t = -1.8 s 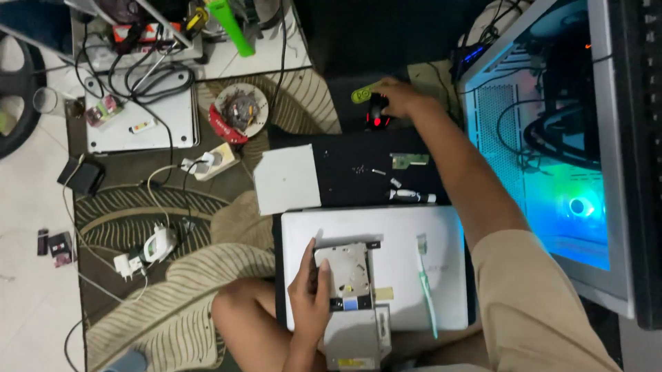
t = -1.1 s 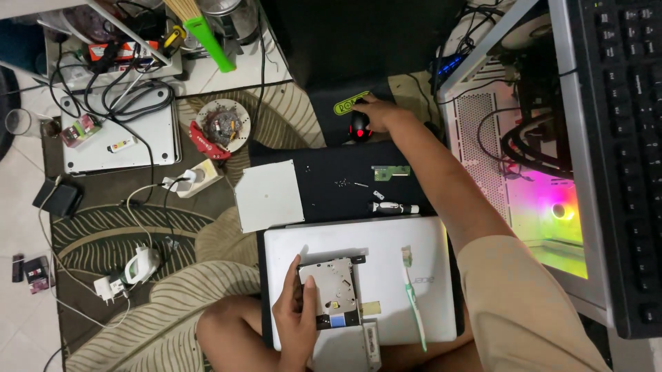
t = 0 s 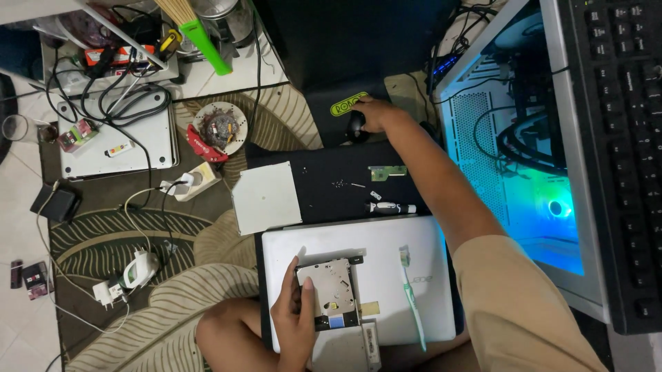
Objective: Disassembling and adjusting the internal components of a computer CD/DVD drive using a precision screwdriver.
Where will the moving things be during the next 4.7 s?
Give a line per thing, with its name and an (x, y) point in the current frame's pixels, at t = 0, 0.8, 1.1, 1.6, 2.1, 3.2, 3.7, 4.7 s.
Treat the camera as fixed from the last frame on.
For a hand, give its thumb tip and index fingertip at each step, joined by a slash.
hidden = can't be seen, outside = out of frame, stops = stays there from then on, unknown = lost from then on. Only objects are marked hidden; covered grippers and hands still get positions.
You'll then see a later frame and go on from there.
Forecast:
silver slim CD/DVD drive: (335, 319) (335, 319) (335, 319) (335, 320) (338, 319) (341, 315) (338, 322) outside
left hand: (307, 284)/(297, 258) (307, 284)/(297, 258) (306, 284)/(297, 259) (309, 284)/(297, 256) (308, 279)/(301, 250) (308, 278)/(300, 253) (304, 283)/(300, 261) outside/(341, 359)
right hand: (362, 128)/(351, 105) (362, 130)/(351, 105) (361, 131)/(351, 105) (360, 87)/(356, 86) (350, 304)/(339, 321) outside outside outside

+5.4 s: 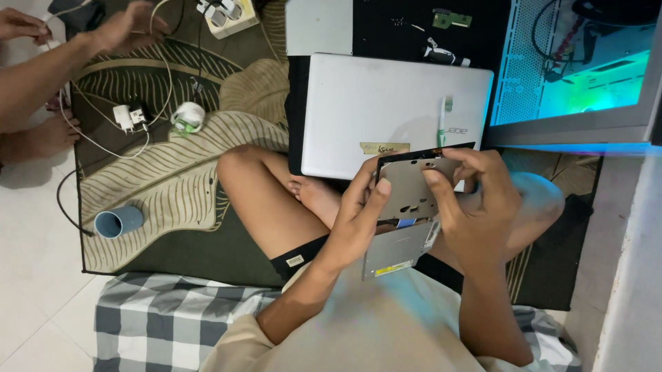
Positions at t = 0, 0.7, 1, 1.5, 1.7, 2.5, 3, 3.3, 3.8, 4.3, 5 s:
silver slim CD/DVD drive: (405, 215) (406, 219) (405, 220) (405, 223) (405, 222) (412, 223) (402, 216) (404, 216) (407, 216) (412, 221) (420, 226)
left hand: (386, 174)/(403, 146) (370, 175)/(407, 162) (373, 175)/(409, 160) (381, 181)/(408, 149) (385, 181)/(409, 152) (394, 196)/(406, 167) (378, 173)/(397, 153) (381, 177)/(395, 159) (381, 189)/(394, 174) (375, 229)/(387, 198) (373, 252)/(389, 217)
right hand: (428, 166)/(448, 149) (434, 168)/(437, 161) (439, 167)/(443, 156) (439, 166)/(443, 157) (441, 166)/(443, 156) (443, 172)/(450, 171) (434, 175)/(468, 157) (430, 172)/(465, 166) (439, 184)/(481, 174) (455, 206)/(462, 197) (467, 215)/(480, 217)

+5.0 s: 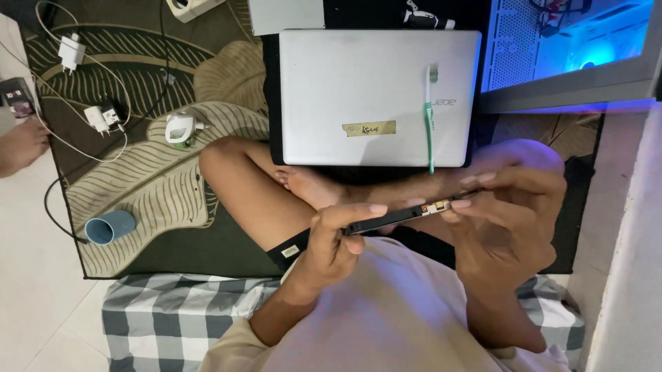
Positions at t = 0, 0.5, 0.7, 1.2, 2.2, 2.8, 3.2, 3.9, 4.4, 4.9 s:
silver slim CD/DVD drive: (401, 216) (402, 221) (400, 221) (403, 229) (396, 199) (400, 200) (405, 196) (390, 194) (381, 202) (382, 202)
left hand: (354, 248)/(370, 207) (354, 249)/(375, 211) (358, 248)/(382, 213) (351, 251)/(383, 220) (390, 163)/(385, 123) (386, 142)/(387, 111) (392, 140)/(392, 112) (399, 168)/(382, 120) (390, 181)/(376, 137) (391, 179)/(374, 135)
right hand: (450, 202)/(464, 203) (457, 201)/(446, 212) (452, 201)/(440, 215) (447, 223)/(472, 207) (441, 126)/(448, 100) (430, 161)/(423, 140) (430, 162)/(433, 138) (409, 165)/(410, 137) (394, 180)/(394, 137) (395, 181)/(397, 137)

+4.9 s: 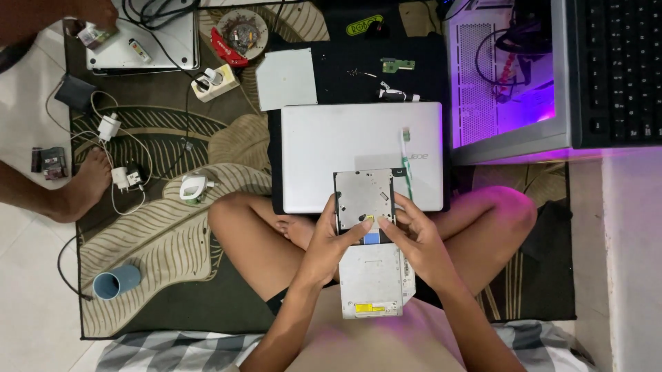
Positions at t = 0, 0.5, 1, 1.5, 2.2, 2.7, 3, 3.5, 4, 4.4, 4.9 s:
silver slim CD/DVD drive: (369, 242) (346, 191) (361, 196) (363, 197) (318, 195) (323, 188) (284, 203) (300, 177) (346, 178) (355, 176) (349, 171)
left hand: (375, 221)/(360, 185) (333, 172)/(305, 144) (353, 178)/(332, 148) (356, 186)/(337, 157) (314, 173)/(297, 155) (299, 168)/(302, 159) (266, 163)/(281, 163) (306, 139)/(328, 118) (342, 160)/(325, 149) (350, 160)/(324, 142) (328, 151)/(312, 135)
right hand: (380, 222)/(379, 186) (379, 233)/(383, 215) (389, 235)/(397, 224) (390, 239)/(397, 226) (396, 240)/(389, 229) (365, 253)/(369, 247) (320, 270)/(315, 269) (320, 256)/(300, 258) (373, 224)/(383, 211) (373, 230)/(382, 217) (384, 230)/(386, 226)

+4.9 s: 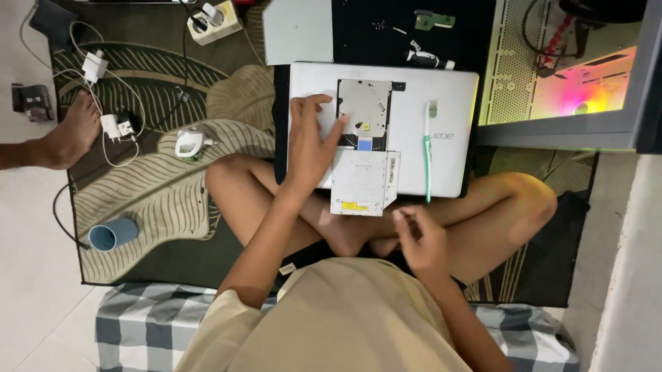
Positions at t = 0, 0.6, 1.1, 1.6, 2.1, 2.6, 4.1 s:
black and white precision screwdriver: hidden (436, 55) (448, 8) (486, 27) (483, 35) (478, 37) outside
left hand: (344, 121)/(328, 101) (337, 108)/(335, 106) stops
right hand: (396, 213)/(398, 208) (435, 62)/(434, 49) (454, 24)/(457, 10) (462, 39)/(520, 1) (464, 43)/(522, 11) (461, 41)/(516, 13) outside

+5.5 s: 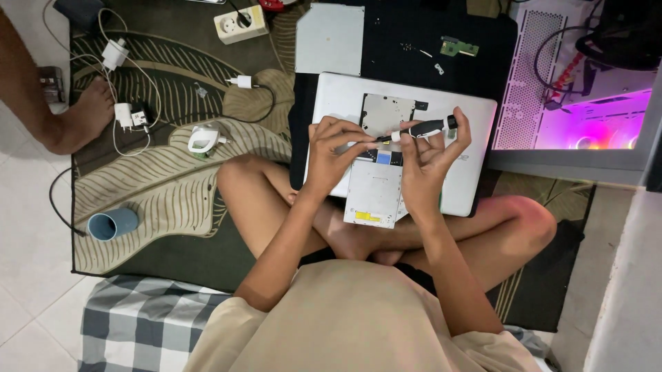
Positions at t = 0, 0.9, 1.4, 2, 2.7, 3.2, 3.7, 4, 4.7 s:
black and white precision screwdriver: (422, 129) (456, 125) (452, 93) (425, 103) (389, 138) (375, 148) stops
left hand: (374, 144)/(374, 140) (380, 141)/(377, 115) (381, 141)/(384, 115) (366, 131)/(377, 107) (367, 132)/(373, 108) (367, 132)/(375, 108) (371, 134)/(379, 121) (369, 133)/(382, 119) (375, 138)/(381, 120)
right hand: (408, 135)/(458, 110) (438, 127)/(498, 110) (439, 100)/(479, 74) (408, 114)/(447, 81) (385, 147)/(400, 122) (375, 148)/(369, 130) (368, 151)/(383, 129) stops

